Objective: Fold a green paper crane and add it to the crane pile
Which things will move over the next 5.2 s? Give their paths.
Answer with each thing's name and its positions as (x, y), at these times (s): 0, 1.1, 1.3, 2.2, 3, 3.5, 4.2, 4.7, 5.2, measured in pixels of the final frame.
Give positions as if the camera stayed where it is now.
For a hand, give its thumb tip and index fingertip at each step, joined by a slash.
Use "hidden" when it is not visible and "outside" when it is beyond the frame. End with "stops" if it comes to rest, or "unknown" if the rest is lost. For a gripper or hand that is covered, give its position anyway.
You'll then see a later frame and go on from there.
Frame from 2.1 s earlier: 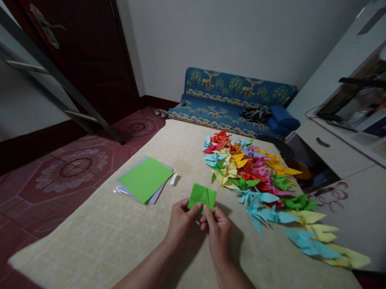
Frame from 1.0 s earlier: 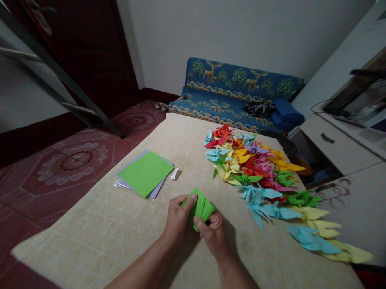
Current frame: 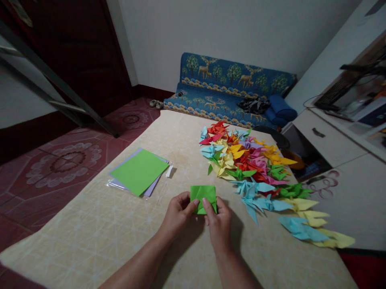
folded green origami paper: (203, 199) (202, 204) (201, 207) (200, 206) (204, 208) (198, 199) (200, 202) (199, 204) (199, 205)
left hand: (203, 202)/(201, 203) (198, 197)/(196, 206) (197, 196)/(193, 209) (204, 210)/(201, 206) (197, 198)/(197, 198) (189, 190)/(190, 194) (191, 192)/(190, 196) stops
right hand: (204, 199)/(206, 208) (213, 198)/(210, 198) (207, 203)/(206, 198) (203, 204)/(205, 209) (208, 198)/(208, 207) (214, 198)/(206, 199) (216, 198)/(208, 204) (214, 199)/(209, 204) (212, 201)/(210, 207)

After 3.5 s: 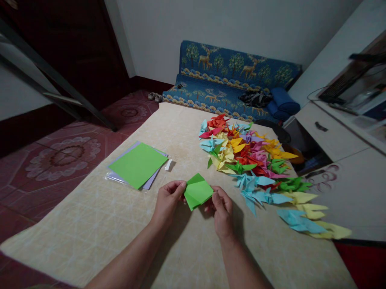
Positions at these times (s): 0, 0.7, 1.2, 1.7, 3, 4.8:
right hand: (214, 191)/(206, 192) (216, 191)/(207, 197) (214, 192)/(208, 197) (212, 194)/(210, 199) (206, 199)/(201, 196) (201, 201)/(206, 181)

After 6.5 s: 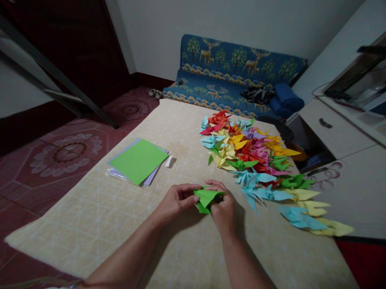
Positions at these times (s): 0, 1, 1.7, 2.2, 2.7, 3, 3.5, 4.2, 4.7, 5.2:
left hand: (201, 198)/(203, 189) (197, 188)/(202, 187) (204, 203)/(204, 188) (203, 197)/(204, 188) (205, 203)/(206, 189) (203, 199)/(204, 188) (202, 196)/(205, 188) (200, 196)/(207, 189) (200, 196)/(205, 186) (196, 189)/(202, 185)
right hand: (207, 195)/(205, 193) (205, 198)/(200, 195) (204, 198)/(201, 193) (205, 200)/(205, 185) (204, 202)/(207, 182) (205, 200)/(208, 181) (204, 200)/(207, 182) (206, 198)/(202, 193) (203, 199)/(209, 180) (198, 200)/(209, 179)

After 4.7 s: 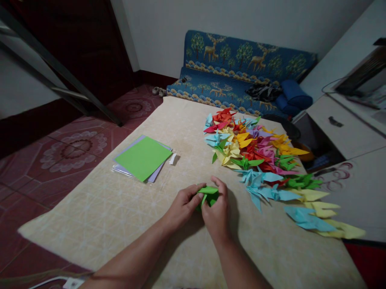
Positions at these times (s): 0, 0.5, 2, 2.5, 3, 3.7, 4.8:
folded green origami paper: (207, 196) (206, 193) (207, 210) (207, 211) (206, 214) (199, 186) (209, 192)
left hand: (205, 194)/(209, 185) (200, 186)/(206, 183) (207, 194)/(202, 208) (205, 193)/(199, 208) (205, 194)/(197, 208) (193, 180)/(196, 192) (203, 192)/(207, 185)
right hand: (207, 198)/(213, 178) (202, 198)/(213, 177) (217, 188)/(212, 189) (220, 187)/(213, 189) (211, 191)/(213, 196) (219, 196)/(217, 193) (208, 191)/(209, 193)

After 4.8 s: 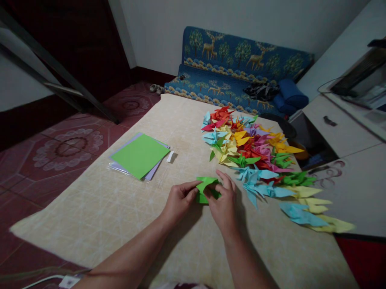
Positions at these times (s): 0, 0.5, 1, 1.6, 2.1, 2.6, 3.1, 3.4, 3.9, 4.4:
folded green origami paper: (206, 189) (207, 190) (205, 189) (203, 188) (201, 186) (197, 183) (198, 191) (200, 197) (195, 199) (191, 198)
left hand: (200, 189)/(204, 182) (204, 191)/(205, 182) (204, 190)/(206, 182) (200, 186)/(205, 182) (196, 182)/(197, 176) (191, 179)/(191, 172) (193, 181)/(193, 180) (198, 191)/(198, 186) (197, 193)/(200, 186) (199, 186)/(196, 186)
right hand: (205, 188)/(206, 190) (204, 190)/(204, 195) (203, 192)/(200, 194) (200, 189)/(199, 192) (199, 191)/(201, 194) (201, 188)/(202, 192) (217, 186)/(215, 188) (207, 194)/(206, 183) (204, 196)/(202, 190) (203, 189)/(201, 187)

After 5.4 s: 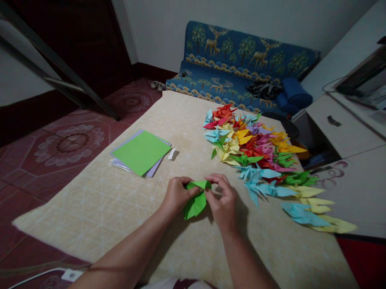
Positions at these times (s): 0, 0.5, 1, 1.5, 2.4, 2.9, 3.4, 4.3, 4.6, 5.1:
folded green origami paper: (196, 199) (196, 205) (198, 206) (198, 208) (195, 197) stops
left hand: (200, 188)/(197, 191) (205, 196)/(197, 199) (205, 190)/(195, 202) (204, 190)/(193, 204) (198, 185)/(196, 186) (196, 185)/(192, 188) (194, 185)/(189, 187) (196, 183)/(192, 188) (199, 182)/(193, 190) (201, 184)/(196, 192)
right hand: (208, 187)/(206, 182) (208, 187)/(199, 185) (210, 186)/(206, 186) (207, 187)/(208, 192) (206, 185)/(202, 186) (202, 187)/(201, 185) (201, 189)/(204, 182) (201, 188)/(199, 191) (201, 186)/(204, 187) (201, 185)/(202, 186)

